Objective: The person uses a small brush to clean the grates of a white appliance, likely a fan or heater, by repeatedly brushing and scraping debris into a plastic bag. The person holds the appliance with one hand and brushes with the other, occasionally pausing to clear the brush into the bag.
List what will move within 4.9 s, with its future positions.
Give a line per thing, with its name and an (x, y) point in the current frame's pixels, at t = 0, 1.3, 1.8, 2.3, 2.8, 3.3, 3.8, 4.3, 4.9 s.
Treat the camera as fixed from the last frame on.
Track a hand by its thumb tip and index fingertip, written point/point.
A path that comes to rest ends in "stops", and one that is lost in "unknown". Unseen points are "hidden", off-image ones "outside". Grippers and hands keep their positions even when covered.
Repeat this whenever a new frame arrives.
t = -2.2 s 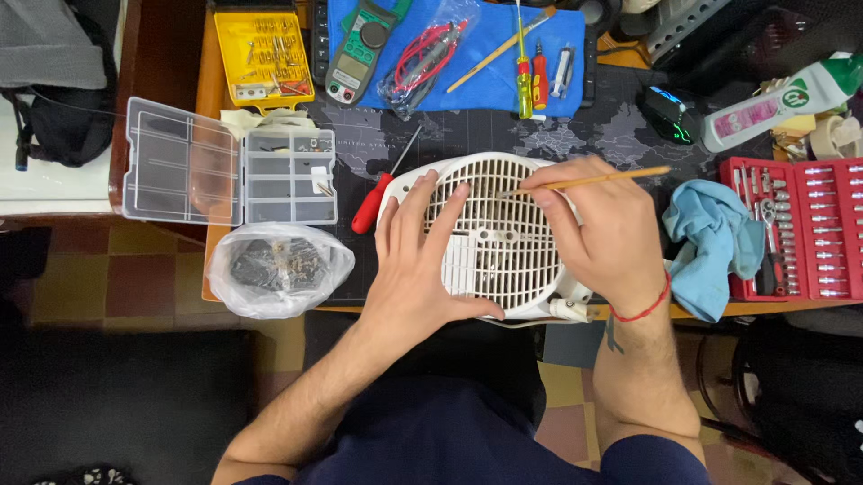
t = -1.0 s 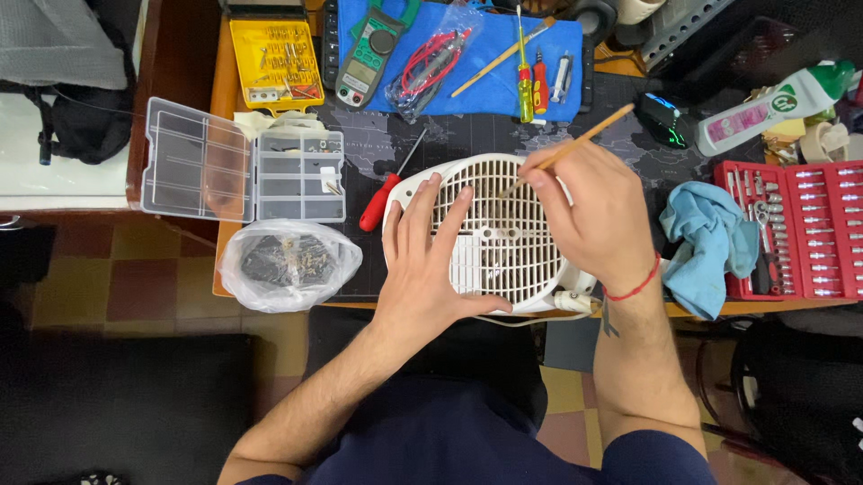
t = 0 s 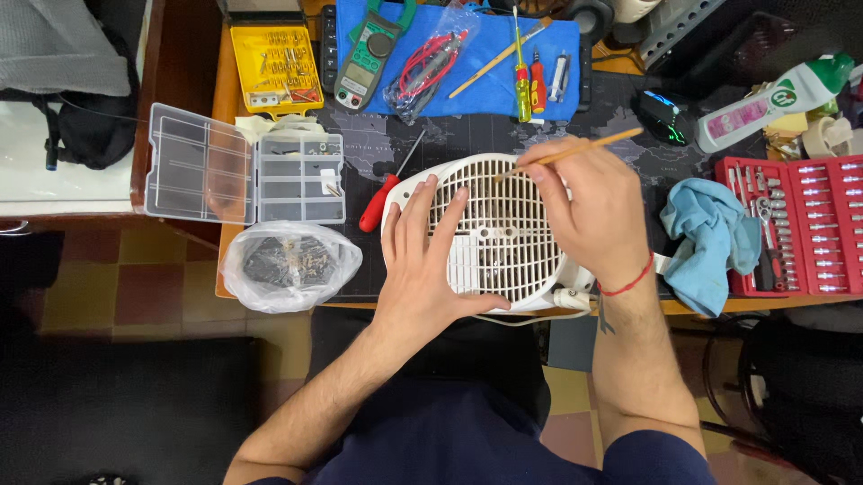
long wooden-handled brush: (569, 154) (588, 167) (575, 178) (532, 209) (579, 236) (633, 183) (610, 182) (591, 203) (556, 215)
left hand: (507, 311)/(461, 195) (510, 309)/(461, 194) (508, 310)/(460, 196) (510, 308)/(461, 195) (508, 305)/(458, 194) (504, 292)/(449, 185) (488, 261)/(459, 189) (483, 254)/(482, 238) (401, 254)/(396, 255)
right hand: (538, 163)/(525, 169) (547, 182)/(530, 191) (535, 194)/(521, 197) (513, 210)/(504, 212) (544, 218)/(523, 214) (589, 186)/(586, 181) (595, 180)/(585, 187) (575, 203)/(563, 214) (538, 215)/(535, 223)

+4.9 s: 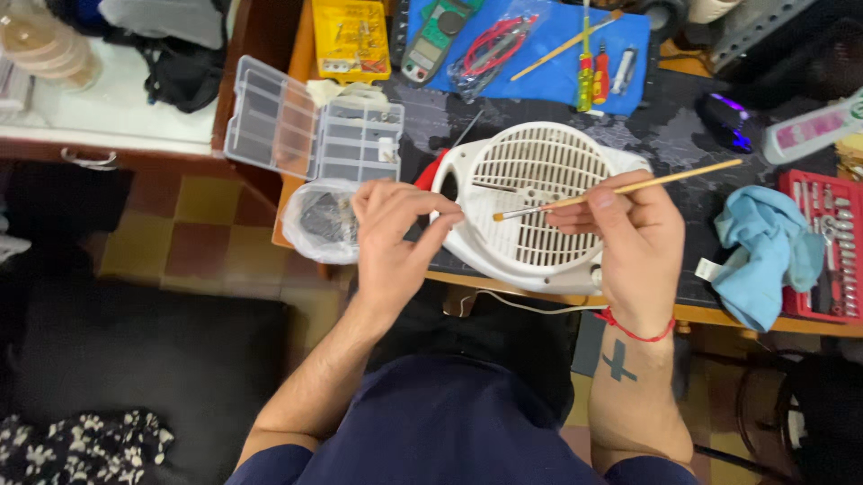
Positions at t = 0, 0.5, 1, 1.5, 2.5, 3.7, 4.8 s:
long wooden-handled brush: (618, 190) (608, 201) (642, 206) (700, 191) (605, 155) (674, 82) (647, 181)
left hand: (460, 210)/(457, 209) (326, 217)/(352, 210) (350, 212)/(350, 191) (531, 255)/(510, 138) (559, 295)/(515, 167) (552, 282)/(508, 161) (494, 206)/(492, 209)
right hand: (600, 188)/(594, 197) (604, 192)/(614, 196) (637, 200)/(645, 195) (669, 179)/(654, 173) (576, 148)/(566, 147) (637, 98)/(624, 116) (612, 178)/(607, 193)

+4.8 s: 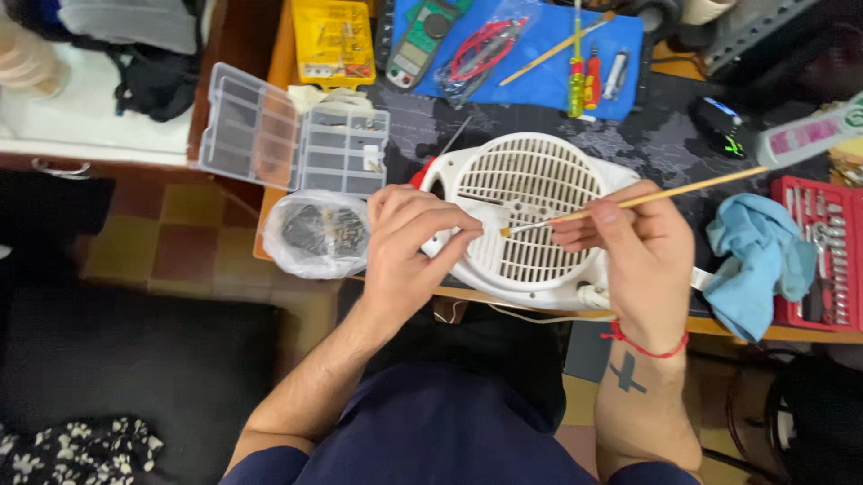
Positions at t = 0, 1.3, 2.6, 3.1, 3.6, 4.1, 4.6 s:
long wooden-handled brush: (634, 201) (675, 204) (607, 185) (577, 182) (576, 127) (610, 107) (658, 135)
left hand: (477, 226)/(475, 230) (455, 260)/(451, 197) (532, 306)/(495, 183) (533, 306)/(495, 183) (534, 308)/(493, 185) (536, 305)/(496, 184) (526, 295)/(489, 172)
right hand: (598, 198)/(594, 212) (648, 197)/(641, 191) (561, 180)/(554, 189) (546, 180)/(542, 186) (551, 164)/(551, 164) (580, 138)/(572, 155) (595, 156)/(586, 157)

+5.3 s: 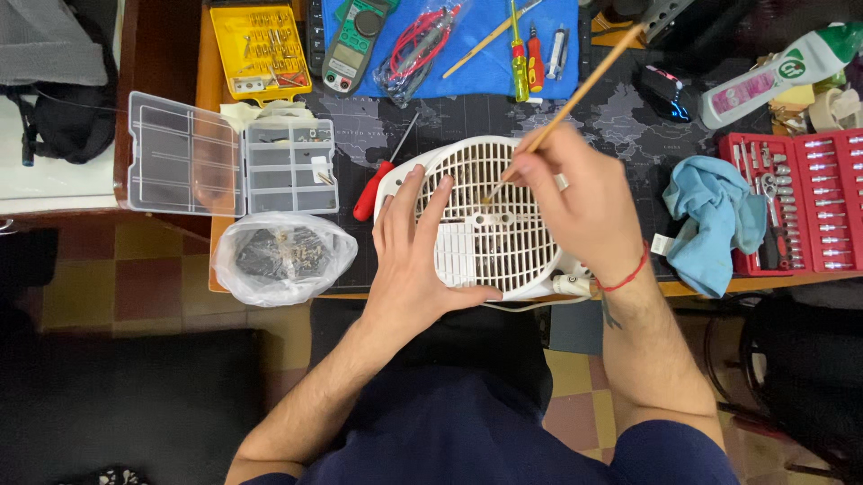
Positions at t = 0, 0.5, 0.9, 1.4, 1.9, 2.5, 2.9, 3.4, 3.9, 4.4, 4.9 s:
long wooden-handled brush: (562, 115) (604, 149) (581, 197) (578, 217) (602, 209) (648, 174) (632, 179) (626, 196) (571, 208) (577, 191) (594, 168)
left hand: (499, 298)/(443, 184) (482, 243)/(470, 194) (457, 236)/(457, 236) (287, 247)/(297, 241) (271, 248)/(268, 228) (484, 285)/(443, 150) (482, 299)/(444, 172) (486, 310)/(435, 193) (486, 311)/(427, 194) (488, 312)/(430, 195) (494, 309)/(432, 197)
right hand: (523, 157)/(517, 160) (558, 166)/(553, 173) (540, 202)/(536, 208) (558, 207)/(564, 210) (581, 199)/(585, 199) (613, 174)/(589, 172) (617, 184)/(599, 192) (575, 200)/(561, 202) (514, 206)/(492, 217) (518, 197)/(503, 209) (531, 170)/(517, 175)

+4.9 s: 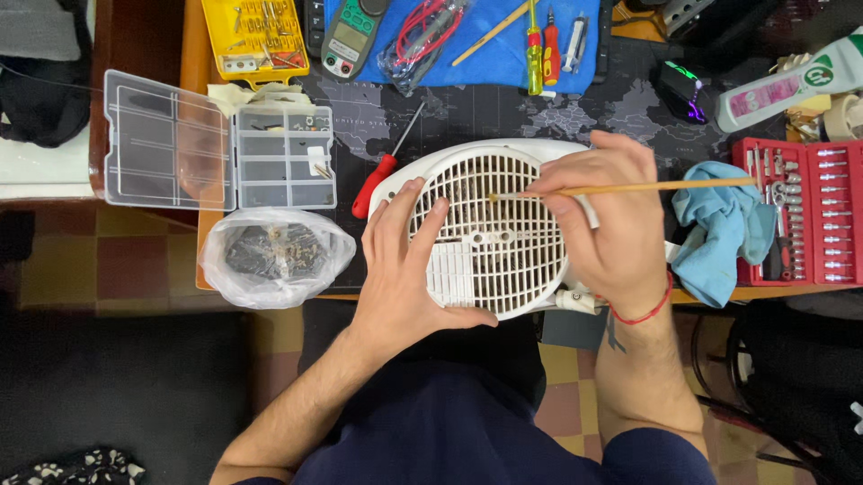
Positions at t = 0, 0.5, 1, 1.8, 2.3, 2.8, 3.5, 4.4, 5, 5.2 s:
long wooden-handled brush: (622, 189) (587, 200) (590, 207) (547, 218) (572, 198) (598, 183) (574, 176) (619, 166) (617, 180) (633, 189)
left hand: (500, 324)/(441, 206) (504, 324)/(443, 205) (505, 324)/(442, 206) (505, 325)/(443, 207) (504, 325)/(442, 207) (506, 324)/(443, 205) (506, 320)/(442, 204) (508, 289)/(458, 187) (456, 229)/(457, 227) (377, 228)/(384, 231)
right hand: (553, 186)/(535, 189) (531, 212)/(522, 217) (529, 214)/(518, 219) (502, 220)/(499, 225) (517, 215)/(514, 217) (543, 203)/(526, 204) (519, 199)/(511, 201) (582, 174)/(564, 179) (583, 188)/(566, 189) (581, 200)/(573, 202)

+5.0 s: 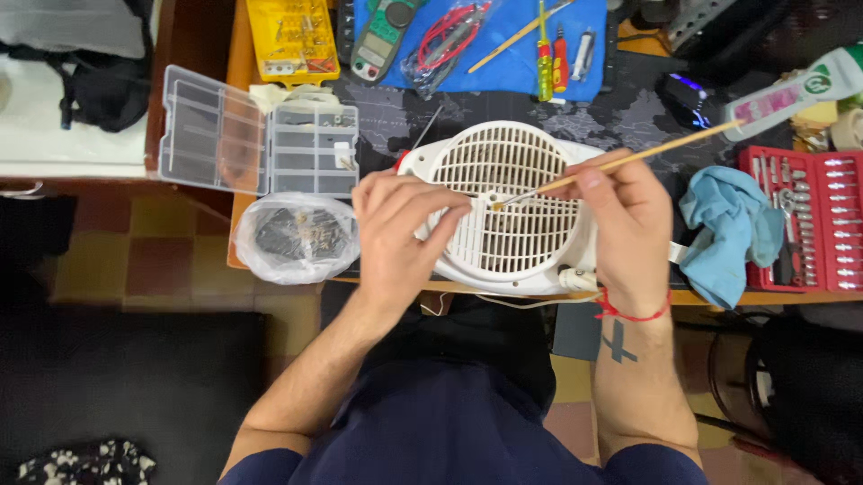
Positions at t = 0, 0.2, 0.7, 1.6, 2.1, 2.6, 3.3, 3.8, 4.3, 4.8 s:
long wooden-handled brush: (616, 163) (630, 170) (589, 195) (658, 191) (668, 174) (584, 152) (573, 121) (603, 116) (613, 108) (616, 144)
left hand: (468, 205)/(469, 201) (396, 202)/(403, 206) (289, 238)/(273, 260) (478, 274)/(438, 150) (516, 294)/(472, 171) (522, 293)/(466, 175) (521, 292)/(467, 175) (521, 293)/(469, 175) (520, 293)/(467, 176) (501, 250)/(451, 150)
right hand: (585, 170)/(570, 173) (583, 181)/(576, 184) (602, 186)/(598, 191) (627, 193)/(619, 191) (634, 177)/(617, 177) (536, 143)/(521, 146) (515, 141)/(517, 145) (545, 131)/(536, 139) (553, 110)/(538, 117) (581, 155)/(579, 149)

